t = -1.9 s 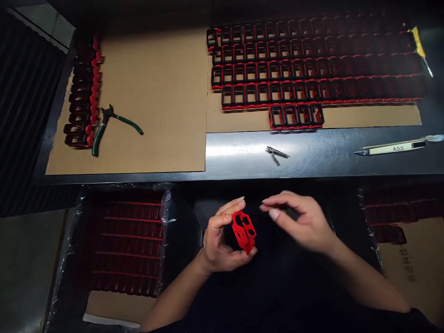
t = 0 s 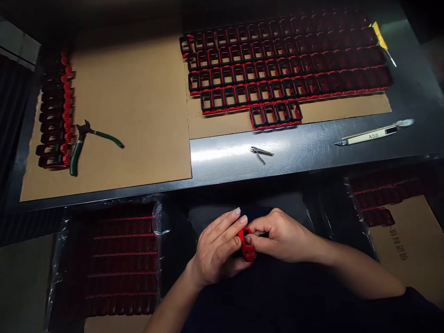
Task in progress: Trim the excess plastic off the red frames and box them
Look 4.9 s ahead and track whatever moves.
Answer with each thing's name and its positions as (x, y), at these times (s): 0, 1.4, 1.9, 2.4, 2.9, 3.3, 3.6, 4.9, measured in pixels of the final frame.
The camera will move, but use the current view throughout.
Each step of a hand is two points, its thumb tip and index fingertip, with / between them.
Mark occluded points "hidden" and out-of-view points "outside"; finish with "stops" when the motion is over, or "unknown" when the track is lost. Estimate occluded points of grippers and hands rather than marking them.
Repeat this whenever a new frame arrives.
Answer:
red and black plastic frame: (247, 244) (231, 230) (235, 228) (239, 227) (240, 216) (212, 237) (108, 304) hidden
left hand: (254, 254)/(246, 239) (242, 257)/(223, 209) (245, 249)/(226, 210) (247, 243)/(229, 211) (237, 237)/(229, 216) (214, 243)/(210, 223) (128, 297)/(121, 289) unknown
right hand: (248, 238)/(255, 253) (243, 242)/(232, 230) (253, 234)/(235, 223) (244, 246)/(234, 226) (244, 228)/(234, 215) (217, 240)/(208, 240) (208, 232)/(201, 219) (389, 88)/(382, 78)

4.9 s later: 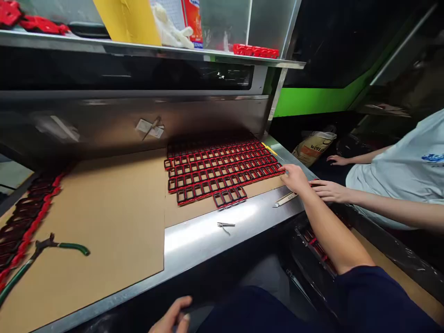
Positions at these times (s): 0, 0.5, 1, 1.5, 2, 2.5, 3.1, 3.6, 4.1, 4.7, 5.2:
red and black plastic frame: (241, 193) (242, 196) (240, 258) (233, 284) (219, 295) (221, 296) (226, 286) (219, 297) (217, 301) (218, 300) (222, 298)
red and black plastic frame: (234, 196) (234, 196) (233, 267) (211, 310) (207, 327) (212, 327) (204, 317) (207, 320) (207, 325) (208, 321) (203, 321)
right hand: (283, 176)/(278, 171) (240, 203)/(233, 196) (242, 282)/(238, 275) (233, 272)/(224, 272) (231, 273)/(224, 278) (226, 297)/(220, 298) (229, 292)/(229, 297) (230, 306)/(224, 311) (239, 282)/(234, 293) (231, 296)/(223, 296) (228, 289)/(225, 295)

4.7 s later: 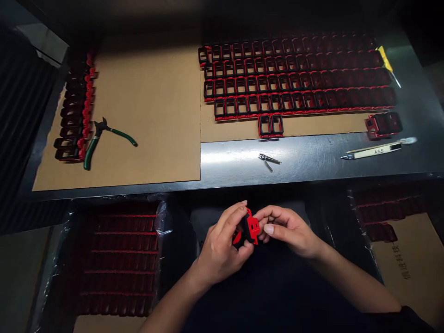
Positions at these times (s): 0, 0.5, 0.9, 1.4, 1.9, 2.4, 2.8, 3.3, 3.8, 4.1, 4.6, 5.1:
metal nail clipper: (268, 160) (268, 160) (268, 160) (268, 160) (268, 160) (268, 160) (276, 214) (273, 237) (272, 239) (271, 236) (270, 241) (265, 244)
red and black plastic frame: (250, 227) (255, 226) (254, 227) (254, 223) (253, 221) (246, 227) (250, 235) (255, 235) (254, 235) (254, 236) (253, 237) (250, 236)
left hand: (245, 235)/(249, 207) (249, 240)/(241, 202) (248, 240)/(241, 204) (251, 239)/(245, 201) (263, 248)/(250, 207) (250, 238)/(242, 206) (256, 254)/(246, 213) (260, 254)/(251, 212) (260, 253)/(249, 212) (261, 254)/(250, 212) (260, 260)/(250, 213) (255, 250)/(247, 212)
right hand: (265, 228)/(253, 222) (260, 219)/(253, 220) (263, 228)/(250, 218) (252, 238)/(256, 229) (251, 233)/(252, 230) (265, 189)/(267, 179) (278, 214)/(274, 205) (272, 248)/(267, 252) (271, 249)/(266, 253) (271, 251)/(264, 251) (270, 253)/(262, 254) (269, 255)/(260, 256)

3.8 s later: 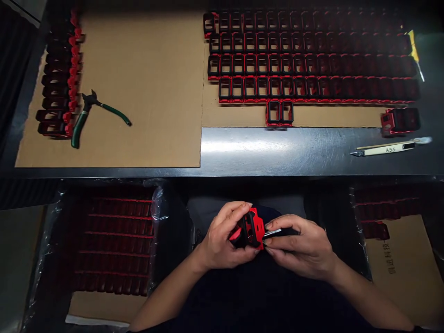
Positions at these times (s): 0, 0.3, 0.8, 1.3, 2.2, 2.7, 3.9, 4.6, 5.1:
metal nail clipper: (273, 232) (273, 230) (272, 235) (266, 237) (271, 154) stops
red and black plastic frame: (254, 228) (254, 228) (253, 229) (249, 228) (242, 233) (245, 238) (248, 242) stops
red and black plastic frame: (237, 234) (237, 234) (237, 236) (235, 234) (228, 242) hidden hidden hidden hidden
left hand: (258, 245)/(251, 204) (259, 246)/(252, 204) (258, 252)/(252, 205) (254, 242)/(249, 204) (250, 245)/(233, 226) (251, 249)/(244, 235) (253, 254)/(247, 235) (253, 255)/(248, 235) (255, 259)/(247, 234)
right hand: (271, 243)/(266, 246) (270, 244)/(264, 244) (270, 247)/(261, 247) (268, 248)/(259, 249) (248, 234)/(236, 231) (248, 234)/(245, 243) (254, 237)/(252, 249) (256, 237)/(252, 248) (259, 234)/(245, 240)

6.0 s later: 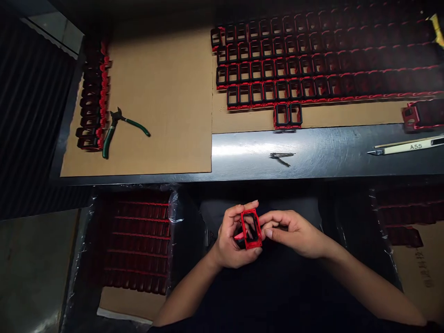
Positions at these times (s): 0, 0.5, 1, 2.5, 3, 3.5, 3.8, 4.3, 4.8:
red and black plastic frame: (251, 228) (256, 230) (256, 226) (131, 319) (163, 314) (159, 314) (159, 314) hidden hidden
red and black plastic frame: (239, 237) (242, 237) (243, 232) hidden hidden (217, 215) (252, 214) (264, 222) (261, 222)
left hand: (262, 255)/(246, 210) (266, 259)/(250, 210) (264, 251)/(248, 205) (141, 310)/(136, 307) (154, 307)/(152, 305) (207, 196)/(213, 197) (247, 234)/(247, 217) (266, 236)/(258, 224) (260, 234)/(257, 224)
right hand: (263, 232)/(255, 231) (264, 244)/(252, 230) (265, 237)/(252, 225) (222, 232)/(218, 218) (229, 231)/(228, 220) (232, 222)/(230, 204) (250, 201)/(244, 194) (263, 211)/(255, 196) (273, 228)/(261, 220)

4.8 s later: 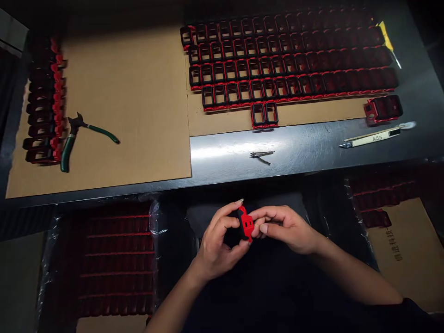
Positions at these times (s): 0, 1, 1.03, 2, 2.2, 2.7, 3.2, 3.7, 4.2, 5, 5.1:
red and black plastic frame: (246, 224) (248, 220) (247, 221) (246, 226) (248, 226) (250, 223) (249, 222) (258, 225) (254, 221) (252, 217) (250, 219)
left hand: (246, 236)/(241, 227) (241, 233)/(240, 224) (242, 233)/(241, 223) (246, 240)/(240, 213) (244, 238)/(243, 214) (244, 234)/(246, 209) (239, 231)/(241, 208) (261, 249)/(232, 197) (252, 235)/(228, 203) (257, 233)/(248, 201) (255, 231)/(247, 200)
right hand: (257, 229)/(245, 222) (247, 234)/(244, 231) (247, 234)/(243, 231) (252, 222)/(241, 227) (258, 219)/(243, 221) (258, 216)/(249, 212) (247, 233)/(245, 221) (266, 217)/(259, 220) (263, 219)/(252, 214) (245, 231)/(249, 216) (244, 231)/(246, 216)

